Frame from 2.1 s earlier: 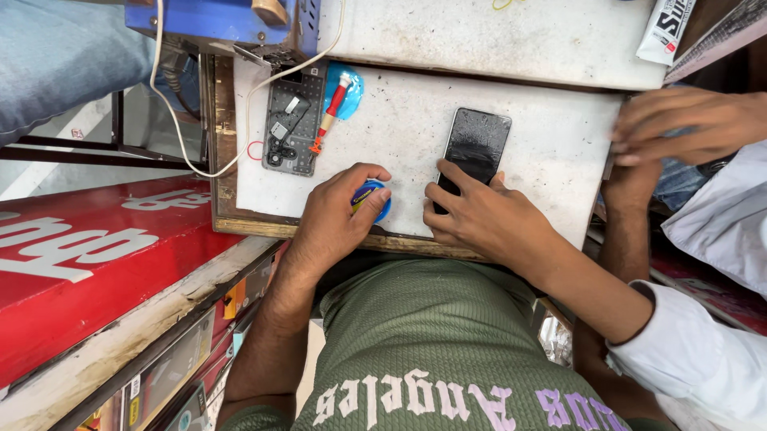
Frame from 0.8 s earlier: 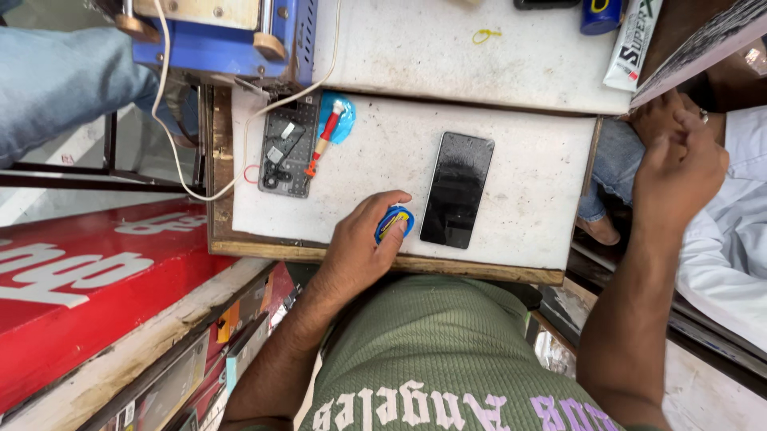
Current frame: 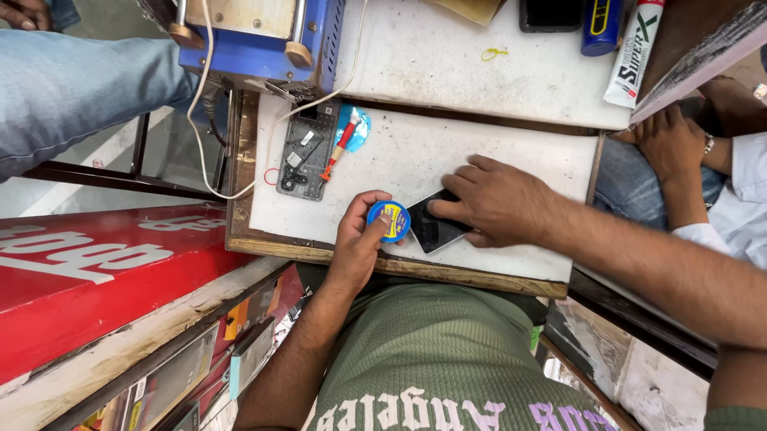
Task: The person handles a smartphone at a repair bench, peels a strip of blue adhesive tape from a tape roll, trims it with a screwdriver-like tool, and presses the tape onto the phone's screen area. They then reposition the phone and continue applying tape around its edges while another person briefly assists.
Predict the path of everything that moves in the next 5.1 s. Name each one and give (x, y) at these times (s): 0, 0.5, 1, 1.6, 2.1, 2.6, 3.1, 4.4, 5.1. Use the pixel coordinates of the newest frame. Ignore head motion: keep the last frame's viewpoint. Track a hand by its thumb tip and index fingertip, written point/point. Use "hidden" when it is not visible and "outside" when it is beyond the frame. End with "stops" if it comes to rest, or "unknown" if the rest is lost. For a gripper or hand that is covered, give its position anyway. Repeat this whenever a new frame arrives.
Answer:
blue spool with yellow label: (388, 221) (421, 246) (425, 246) (423, 243) (381, 202) (389, 173) (404, 151) (408, 146) (415, 155)
left hand: (387, 216)/(390, 199) (421, 245)/(438, 228) (429, 258)/(450, 225) (423, 253)/(446, 223) (394, 210)/(403, 182) (394, 171)/(406, 157) (427, 162)/(426, 150) (415, 165)/(435, 154) (419, 177)/(431, 163)
right hand: (470, 235)/(434, 207) (452, 258)/(445, 235) (510, 248)/(502, 228) (528, 244)/(512, 255) (529, 226)/(530, 224) (649, 189)/(625, 209) (541, 184)/(561, 190) (456, 254)/(400, 237) (462, 247)/(401, 232)

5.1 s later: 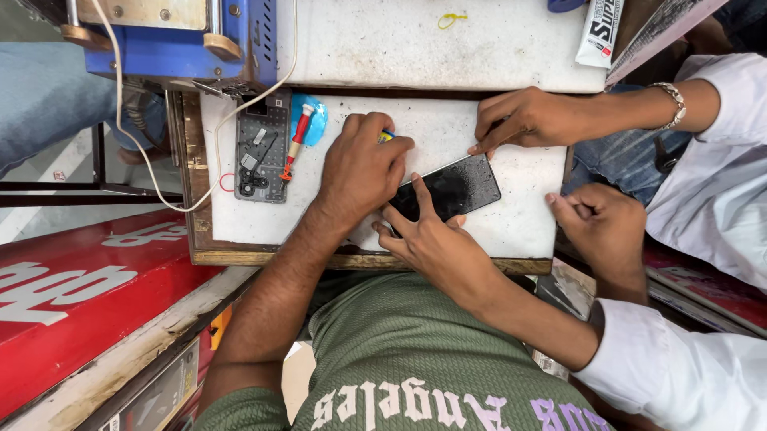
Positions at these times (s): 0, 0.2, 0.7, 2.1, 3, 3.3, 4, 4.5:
blue spool with yellow label: (383, 139) (325, 150) (318, 161) (308, 157) (358, 147) (373, 158) (390, 156) (309, 197)
left hand: (390, 161)/(401, 146) (350, 168)/(361, 153) (340, 180)/(349, 163) (329, 178)/(339, 160) (372, 173)/(385, 155) (384, 183)/(396, 166) (401, 179)/(408, 167) (327, 212)/(338, 197)
right hand: (442, 231)/(378, 222) (429, 238)/(374, 222) (422, 241)/(401, 225) (438, 230)/(406, 226) (435, 230)/(398, 223) (439, 229)/(397, 225) (444, 228)/(399, 225) (450, 224)/(398, 224)

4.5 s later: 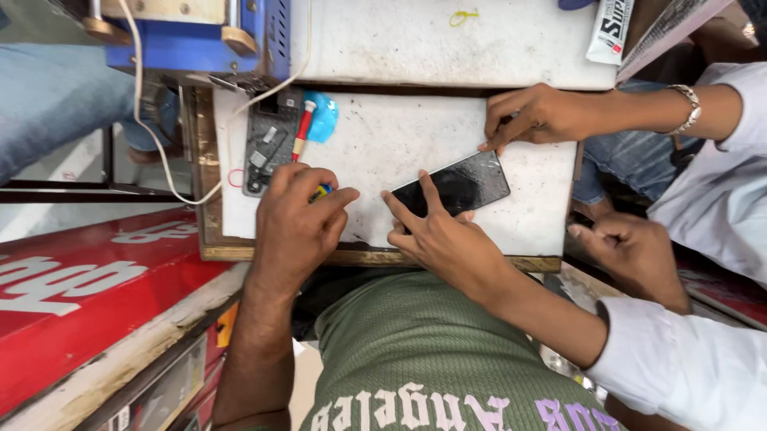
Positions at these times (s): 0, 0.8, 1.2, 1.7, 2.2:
blue spool with yellow label: (319, 194) (353, 196) (352, 193) (348, 201) (377, 163)
left hand: (336, 209)/(347, 194) (366, 208)/(376, 194) (365, 200)/(375, 184) (373, 211)/(365, 178) (396, 165)/(395, 144)

